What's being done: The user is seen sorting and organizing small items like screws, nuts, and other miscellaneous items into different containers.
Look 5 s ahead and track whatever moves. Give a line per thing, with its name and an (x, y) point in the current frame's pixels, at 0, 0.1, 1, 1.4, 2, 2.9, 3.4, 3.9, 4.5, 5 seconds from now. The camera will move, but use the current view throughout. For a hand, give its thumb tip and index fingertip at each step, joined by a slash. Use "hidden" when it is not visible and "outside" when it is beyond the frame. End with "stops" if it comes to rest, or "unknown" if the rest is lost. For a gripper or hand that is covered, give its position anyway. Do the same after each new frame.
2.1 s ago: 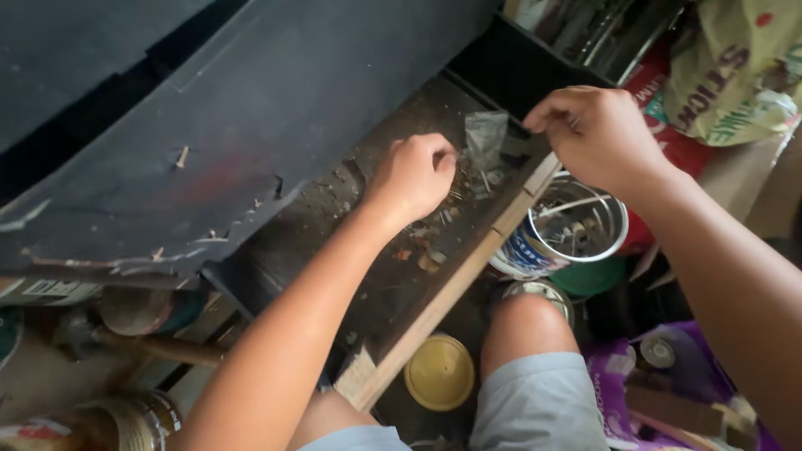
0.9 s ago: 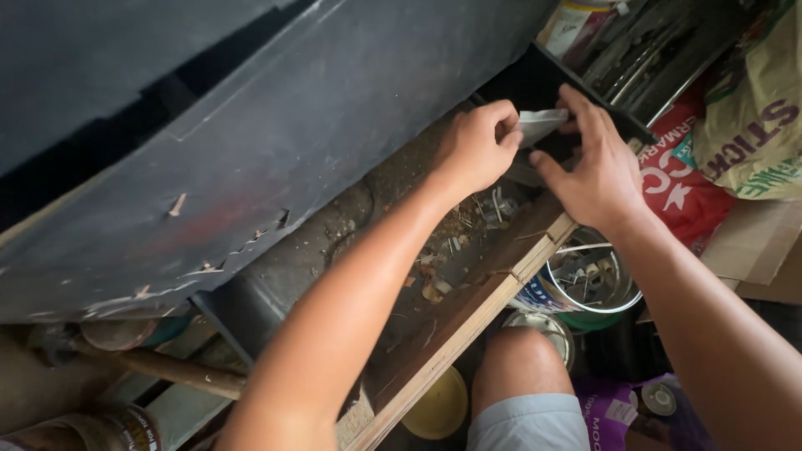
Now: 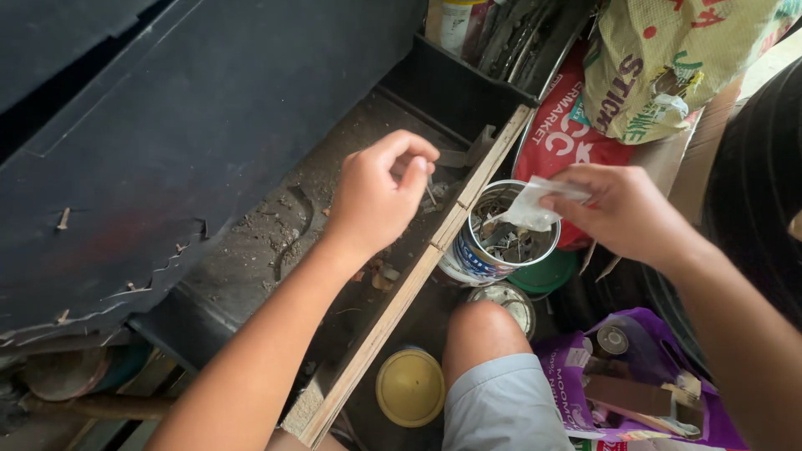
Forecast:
small clear plastic bag: (533, 204) (528, 206) (482, 219) hidden hidden hidden hidden hidden hidden hidden
long translucent plastic case: (450, 158) (450, 158) (450, 158) (450, 158) (438, 156) (417, 114) (397, 155) (387, 195) (376, 216) (376, 223)
left hand: (424, 160)/(432, 154) (412, 165)/(420, 160) (381, 175)/(385, 173) (367, 189)/(371, 190) (356, 204)/(359, 200) (392, 189)/(377, 159) (383, 175)/(397, 162) (371, 206)/(385, 196) (355, 220)/(379, 212) (359, 244)/(355, 197)
right hand: (550, 205)/(547, 190) (542, 210)/(534, 198) (498, 219)/(483, 211) (485, 159)/(464, 154) (432, 153)/(431, 145) (412, 120)/(409, 91) (417, 180)/(418, 155) (420, 226)/(404, 203) (404, 248)/(389, 228) (396, 272)/(395, 224)

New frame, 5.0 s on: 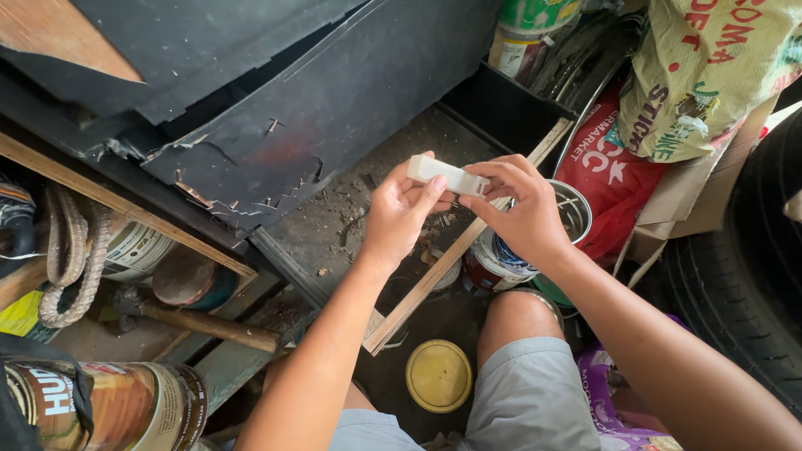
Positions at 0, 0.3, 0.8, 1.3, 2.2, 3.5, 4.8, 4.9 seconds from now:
long translucent plastic case: (447, 177) (445, 179) (465, 180) (488, 185) outside outside hidden hidden
left hand: (439, 181)/(436, 156) (430, 181)/(427, 155) (447, 189)/(443, 157) (476, 194)/(468, 156) outside outside outside outside
right hand: (462, 203)/(466, 169) (477, 202)/(480, 161) (494, 206)/(496, 170) (516, 212)/(521, 172) outside outside outside outside

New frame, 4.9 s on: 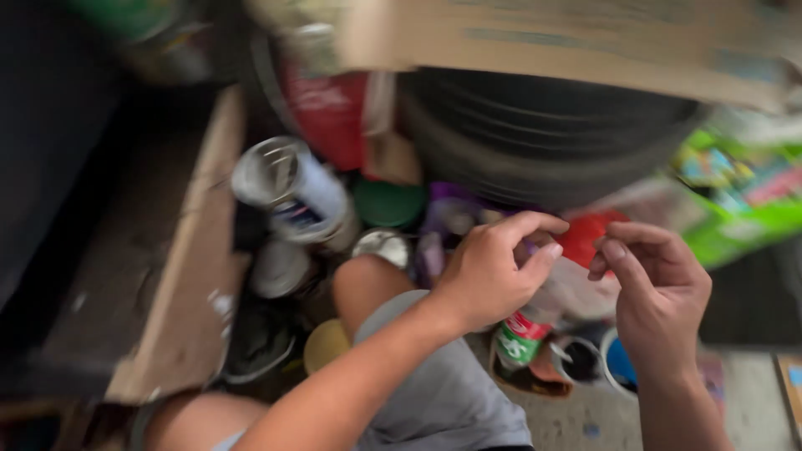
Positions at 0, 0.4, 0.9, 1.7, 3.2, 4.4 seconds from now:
crumpled clear plastic scrap: hidden hidden hidden (207, 164) (201, 149) (61, 143)
left hand: (555, 248)/(559, 224) (141, 215)/(150, 188) (49, 189)/(51, 181) (168, 145)/(174, 139) (182, 149)/(189, 144) (27, 137)/(34, 133)
right hand: (614, 246)/(614, 234) (221, 204)/(218, 188) (50, 131)/(33, 133) (110, 103)/(94, 108) (102, 92)/(100, 89) (86, 116)/(81, 128)

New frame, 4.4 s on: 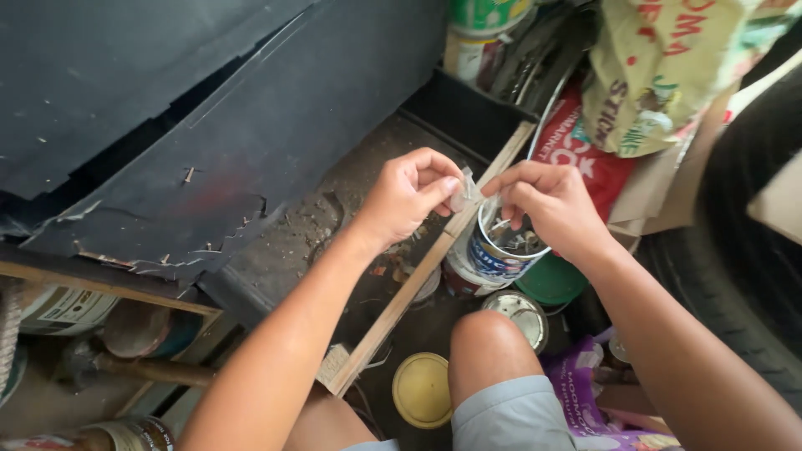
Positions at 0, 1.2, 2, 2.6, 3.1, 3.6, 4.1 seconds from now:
crumpled clear plastic scrap: (465, 192) (550, 228) (646, 346) hidden hidden hidden hidden
left hand: (456, 180)/(459, 178) (479, 229)/(479, 223) (611, 304)/(614, 297) (420, 198)/(423, 190) (404, 176)/(409, 175) (427, 174)/(434, 173) (433, 176)/(440, 170)
right hand: (511, 191)/(490, 191) (553, 234)/(551, 225) (654, 358)/(646, 334) (484, 202)/(467, 191) (444, 147)/(433, 145) stops

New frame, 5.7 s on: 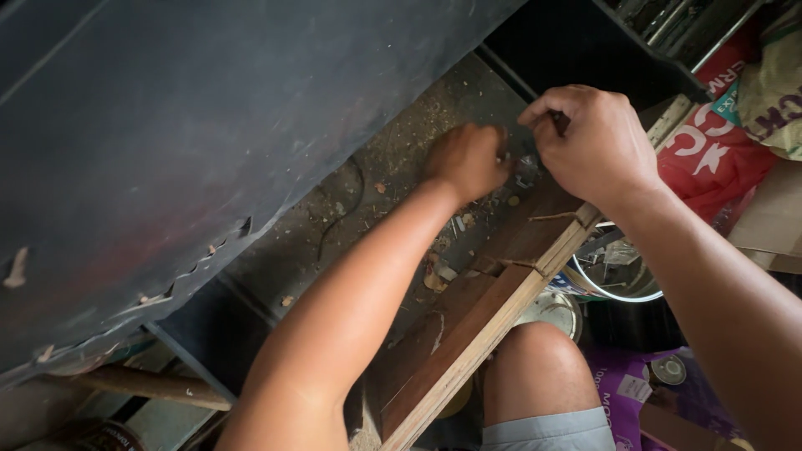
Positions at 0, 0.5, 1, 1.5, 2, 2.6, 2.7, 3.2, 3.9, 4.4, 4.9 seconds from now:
thin white stick with small bits: hidden hidden hidden hidden hidden hidden hidden hidden (557, 142) (679, 225) hidden
left hand: (513, 157)/(494, 163) (501, 155)/(500, 165) (469, 129)/(462, 154) (458, 159)/(439, 189) (451, 167)/(463, 163) (477, 177)/(469, 187) (472, 175)/(467, 185) (478, 178)/(468, 187) (549, 132)/(546, 159) (668, 215)/(655, 229) (668, 203)/(645, 202)
right hand: (544, 122)/(526, 117) (541, 123)/(527, 118) (513, 154)/(499, 145) (504, 207)/(492, 194) (510, 180)/(504, 176) (532, 170)/(501, 117) (529, 168)/(506, 128) (529, 155)/(514, 145) (691, 177)/(680, 153) (685, 267)/(674, 241) (692, 236)/(672, 209)

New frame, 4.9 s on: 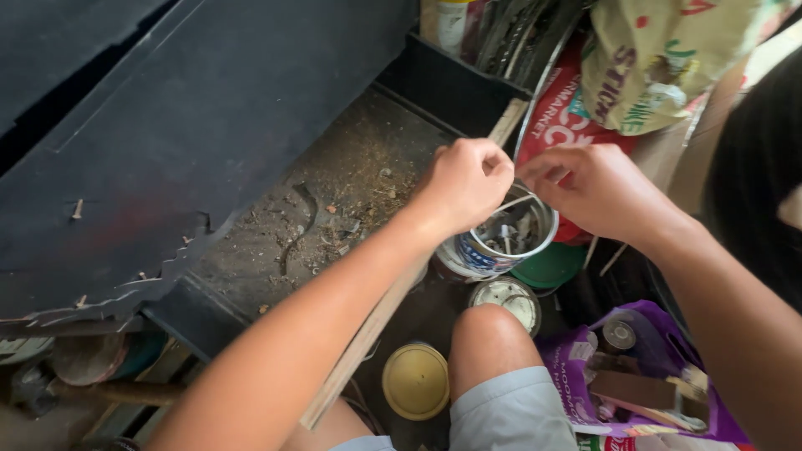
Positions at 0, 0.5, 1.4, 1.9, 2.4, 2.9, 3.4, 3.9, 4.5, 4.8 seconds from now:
small clear plastic wrapper: (454, 174) (454, 174) hidden hidden (427, 160) (571, 256) (745, 381) (711, 397) hidden hidden
left hand: (507, 165)/(501, 170) (388, 183)/(389, 186) (373, 190)/(380, 187) (369, 184)/(380, 185) (385, 172)/(385, 171) (543, 242)/(541, 232) (709, 358)/(692, 347) (686, 380)/(678, 373) (670, 362)/(665, 351) (662, 346)/(658, 329)
right hand: (536, 187)/(522, 172) (447, 149)/(435, 143) (435, 173)/(439, 160) (448, 170)/(454, 154) (445, 156)/(447, 150) (602, 254)/(596, 241) (767, 390)/(758, 378) (714, 395)/(715, 385) (696, 367)/(695, 351) (687, 350)/(682, 329)

